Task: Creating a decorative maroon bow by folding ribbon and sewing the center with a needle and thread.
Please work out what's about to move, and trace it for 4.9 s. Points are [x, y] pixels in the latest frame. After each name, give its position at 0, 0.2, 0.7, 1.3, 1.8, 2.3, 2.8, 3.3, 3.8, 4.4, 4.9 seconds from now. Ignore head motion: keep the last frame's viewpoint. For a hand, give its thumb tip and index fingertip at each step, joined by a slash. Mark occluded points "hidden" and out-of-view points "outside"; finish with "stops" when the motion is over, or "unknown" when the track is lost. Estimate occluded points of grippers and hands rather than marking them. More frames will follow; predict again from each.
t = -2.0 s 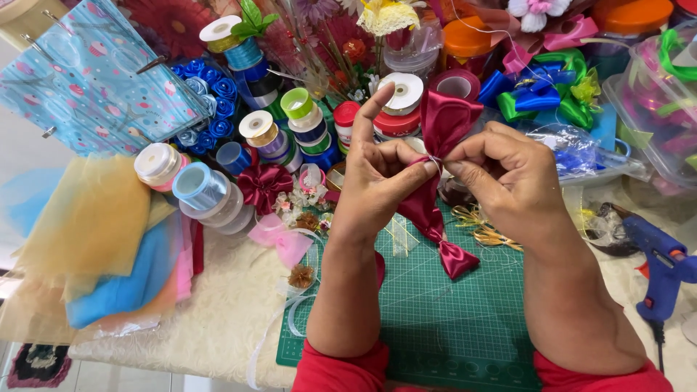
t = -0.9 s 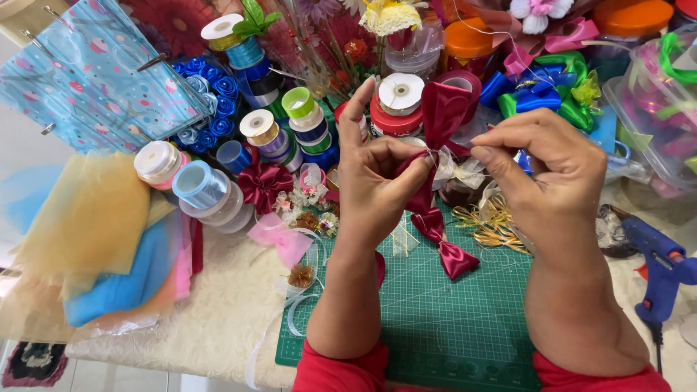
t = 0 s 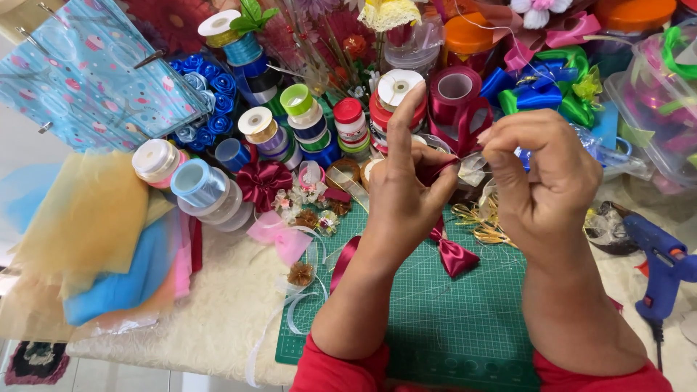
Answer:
large maroon satin bow: [455, 159] [458, 162] [445, 147] stops
needle with white thread: [476, 152] [467, 159] [470, 150] [450, 151] stops
left hand: [453, 168]/[415, 91] [457, 173]/[423, 92] [444, 153]/[383, 83] [439, 153]/[381, 84] [435, 150]/[372, 82] stops
right hand: [492, 145]/[493, 148] [518, 135]/[520, 140] [487, 141]/[490, 130] [454, 152]/[454, 145] stops

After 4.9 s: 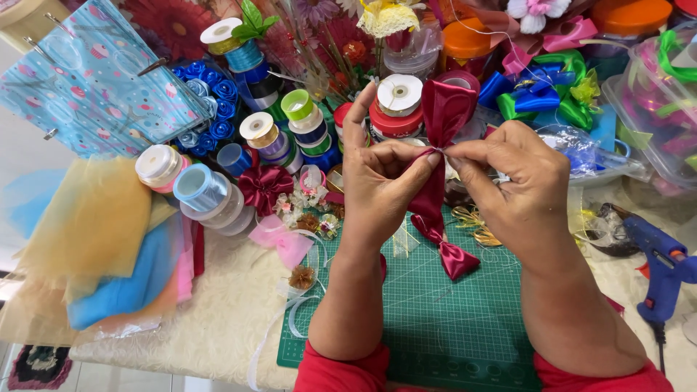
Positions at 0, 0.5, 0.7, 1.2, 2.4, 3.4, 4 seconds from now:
large maroon satin bow: [439, 149] [440, 156] [440, 157] [441, 165] [447, 156] [455, 155] [447, 145]
needle with white thread: [445, 154] [445, 159] [445, 161] [444, 167] [444, 158] [478, 158] [453, 148]
left hand: [436, 154]/[372, 87] [438, 162]/[378, 88] [439, 162]/[379, 89] [441, 171]/[390, 94] [448, 165]/[393, 96] [455, 160]/[413, 92] [444, 149]/[377, 86]
right hand: [451, 153]/[449, 148] [450, 160]/[450, 156] [448, 161]/[450, 161] [447, 171]/[450, 167] [445, 157]/[450, 147] [503, 138]/[505, 145] [459, 150]/[458, 150]

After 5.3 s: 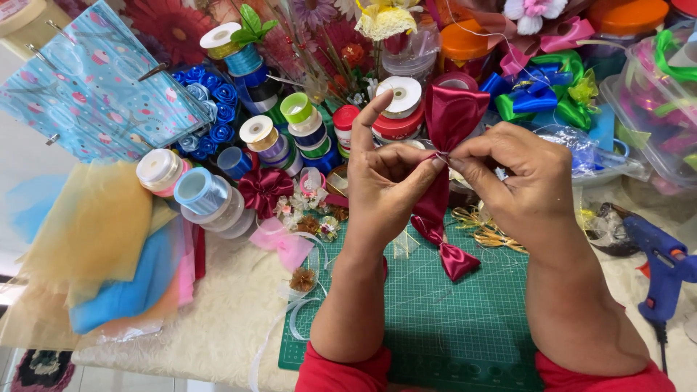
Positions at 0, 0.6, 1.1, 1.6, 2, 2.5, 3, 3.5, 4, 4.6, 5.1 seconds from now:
large maroon satin bow: [442, 154] [448, 154] [455, 153] [457, 162] [459, 158] [436, 142] [439, 145] [441, 152] [444, 161] [449, 154] [455, 152]
needle with white thread: [446, 157] [458, 152] [456, 151] [468, 154] [483, 145] [448, 146] [445, 148] [446, 156] [447, 164] [454, 155] [456, 153]
left hand: [442, 159]/[392, 95] [446, 162]/[383, 94] [455, 163]/[417, 101] [457, 165]/[415, 93] [458, 160]/[413, 93] [432, 146]/[374, 90] [435, 149]/[376, 91] [438, 157]/[385, 92] [441, 164]/[391, 95] [447, 163]/[393, 96] [458, 162]/[414, 101]
right hand: [449, 155]/[452, 160] [463, 145]/[470, 144] [461, 142]/[463, 147] [480, 137]/[488, 135] [496, 130]/[502, 133] [459, 146]/[456, 139] [451, 149]/[449, 142] [451, 153]/[450, 151] [447, 168]/[457, 161] [456, 153]/[460, 146] [458, 147]/[462, 147]

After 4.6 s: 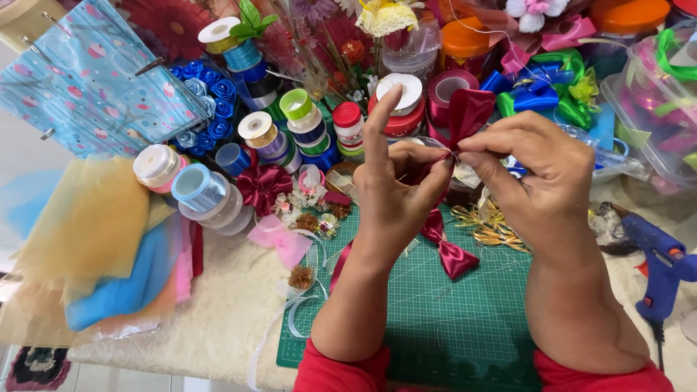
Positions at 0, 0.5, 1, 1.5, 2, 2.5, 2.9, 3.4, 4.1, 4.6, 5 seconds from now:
large maroon satin bow: [452, 151] [457, 150] [458, 151] [455, 162] [450, 164] [446, 163] [445, 163] [444, 162] [439, 160] [447, 149] [447, 140]
needle with white thread: [456, 152] [458, 151] [460, 148] [467, 156] [456, 159] [452, 156] [450, 156] [447, 157] [437, 155] [442, 150] [453, 143]
left hand: [449, 161]/[396, 92] [460, 159]/[417, 97] [460, 163]/[415, 98] [458, 168]/[412, 90] [447, 171]/[412, 94] [443, 168]/[403, 93] [442, 166]/[402, 93] [442, 167]/[402, 92] [441, 159]/[396, 90] [447, 153]/[438, 149] [440, 149]/[442, 129]
right hand: [459, 150]/[463, 143] [461, 144]/[464, 144] [462, 136]/[466, 148] [474, 134]/[472, 141] [465, 152]/[460, 149] [466, 146]/[455, 142] [463, 145]/[453, 143] [458, 148]/[449, 144] [450, 161]/[442, 151] [451, 150]/[449, 144] [474, 149]/[475, 151]

